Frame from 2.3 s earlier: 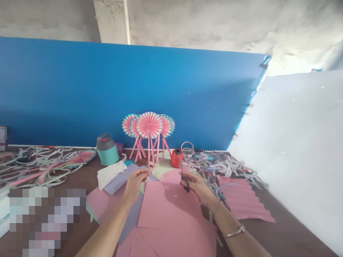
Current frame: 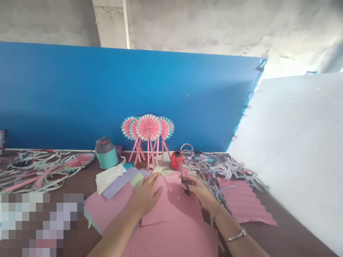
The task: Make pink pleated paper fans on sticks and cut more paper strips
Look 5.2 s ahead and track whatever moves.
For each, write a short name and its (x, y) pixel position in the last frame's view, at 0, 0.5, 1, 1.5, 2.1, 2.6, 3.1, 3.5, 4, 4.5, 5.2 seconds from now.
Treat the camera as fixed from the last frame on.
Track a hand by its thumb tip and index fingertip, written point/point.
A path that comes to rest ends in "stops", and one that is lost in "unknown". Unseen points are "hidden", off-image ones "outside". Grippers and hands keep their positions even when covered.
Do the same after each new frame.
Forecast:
black-handled scissors: (184, 181) (184, 181) (178, 187) (183, 194) (181, 200) (182, 180) (191, 175) (181, 185) (175, 180) (178, 184) (182, 183)
pale green paper piece: (162, 171) (162, 171) (159, 170) (160, 169) (161, 168) (162, 165) (178, 177) (171, 189) (163, 185) (158, 213) (166, 178)
left hand: (160, 187)/(161, 175) (160, 188)/(163, 181) (149, 181)/(155, 171) (149, 180)/(155, 170) (150, 181)/(155, 170) (162, 195)/(165, 173) (174, 209)/(187, 201) (165, 181)/(165, 188) (159, 179)/(157, 171) (163, 198)/(169, 193) (163, 181)/(163, 185)
right hand: (182, 185)/(179, 178) (181, 186)/(179, 179) (183, 196)/(175, 187) (190, 201)/(179, 196) (191, 210)/(178, 204) (183, 183)/(179, 175) (184, 177)/(187, 173) (175, 190)/(177, 184) (170, 185)/(172, 178) (172, 192)/(175, 186) (173, 184)/(176, 182)

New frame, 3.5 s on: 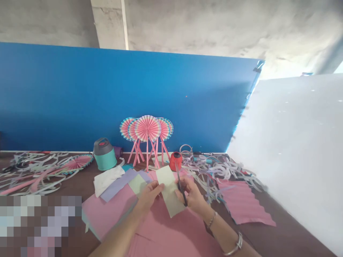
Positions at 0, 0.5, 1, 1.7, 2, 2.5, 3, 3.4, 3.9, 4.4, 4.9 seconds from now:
black-handled scissors: (180, 186) (175, 181) (177, 186) (182, 184) (174, 187) (170, 195) stops
pale green paper piece: (170, 191) (163, 186) (158, 214) (165, 179) (157, 175) (149, 169) stops
left hand: (164, 183)/(165, 189) (158, 181)/(156, 172) (162, 199)/(168, 194) (162, 183)/(162, 187) (153, 177)/(155, 183) (145, 173)/(147, 178) stops
right hand: (175, 192)/(176, 185) (170, 186)/(171, 179) (172, 194)/(174, 188) (172, 185)/(176, 183) (166, 192)/(170, 191) (163, 204)/(165, 200) (164, 202)/(165, 199) stops

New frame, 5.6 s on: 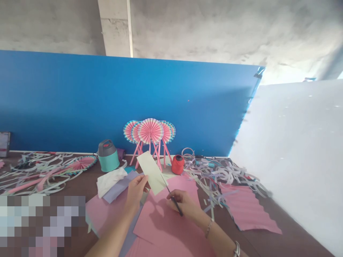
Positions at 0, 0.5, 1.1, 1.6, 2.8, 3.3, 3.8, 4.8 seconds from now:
pale green paper piece: (152, 173) (152, 173) (152, 173) (152, 173) (152, 173) (154, 175) (153, 174) (159, 179)
left hand: (149, 176)/(151, 181) (148, 176)/(151, 181) (149, 176)/(151, 181) (149, 176)/(151, 181) (149, 176)/(151, 181) (151, 178)/(152, 184) (150, 177)/(152, 183) (155, 180)/(156, 187)

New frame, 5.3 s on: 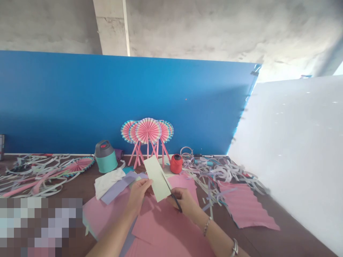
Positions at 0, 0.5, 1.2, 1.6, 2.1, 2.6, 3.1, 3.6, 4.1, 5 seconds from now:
pale green paper piece: (157, 179) (157, 179) (163, 184) (163, 184) (163, 184) (164, 185) (167, 190) (167, 191) (168, 192) (168, 194)
left hand: (153, 180)/(155, 187) (153, 180)/(155, 187) (160, 185)/(158, 193) (159, 185)/(158, 194) (159, 185)/(159, 194) (160, 186)/(159, 194) (163, 190)/(161, 198) (163, 191)/(161, 200) stops
right hand: (165, 200)/(169, 201) (166, 202)/(165, 199) (172, 200)/(166, 195) (172, 200)/(167, 196) (173, 201)/(167, 196) (172, 200)/(167, 196) (170, 196)/(169, 193) stops

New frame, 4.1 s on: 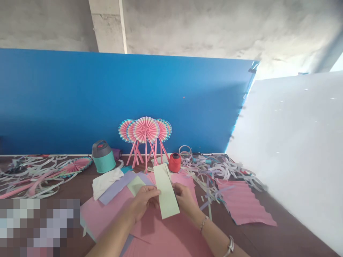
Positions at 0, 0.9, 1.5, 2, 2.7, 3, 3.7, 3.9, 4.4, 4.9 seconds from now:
black-handled scissors: (173, 189) (173, 189) (174, 189) (174, 189) (176, 189) (185, 181) (187, 177) (188, 179) (190, 176) (184, 180)
pale green paper piece: (166, 191) (166, 193) (167, 194) (167, 194) (166, 193) (155, 178) (157, 182) (163, 202) (165, 216) (164, 196)
thin pale green paper strip: hidden hidden hidden hidden (173, 174) (186, 172) hidden hidden hidden hidden
left hand: (162, 191)/(160, 199) (163, 192)/(161, 199) (163, 192)/(161, 200) (163, 192)/(161, 201) (162, 191)/(160, 199) (152, 181)/(152, 190) (154, 183)/(154, 189) (162, 199)/(159, 201) (164, 207)/(163, 209) (158, 188)/(156, 194)
right hand: (168, 195)/(167, 192) (169, 195)/(167, 191) (169, 194)/(167, 191) (171, 196)/(169, 191) (174, 194)/(170, 190) (181, 180)/(182, 177) (185, 183)/(184, 176) (185, 180)/(186, 178) (182, 177)/(183, 173) (178, 180)/(179, 176)

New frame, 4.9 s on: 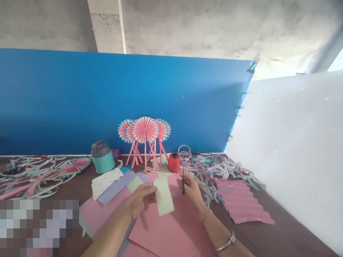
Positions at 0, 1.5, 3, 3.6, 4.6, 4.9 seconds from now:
black-handled scissors: (183, 179) (171, 193) (185, 181) (185, 183) (170, 193) (171, 191)
pale green paper piece: (163, 196) (156, 176) (156, 176) (156, 176) hidden hidden
lavender paper piece: (116, 188) (114, 189) (170, 181) (166, 191) (147, 169) (150, 170)
left hand: (157, 188)/(156, 194) (135, 186)/(134, 181) (164, 190)/(167, 195) (156, 188)/(159, 187) (149, 177)/(149, 179) (151, 179)/(150, 181)
right hand: (177, 180)/(179, 176) (173, 196)/(168, 183) (177, 181)/(178, 177) (177, 184)/(177, 181) (165, 198)/(166, 196) (165, 195)/(166, 193)

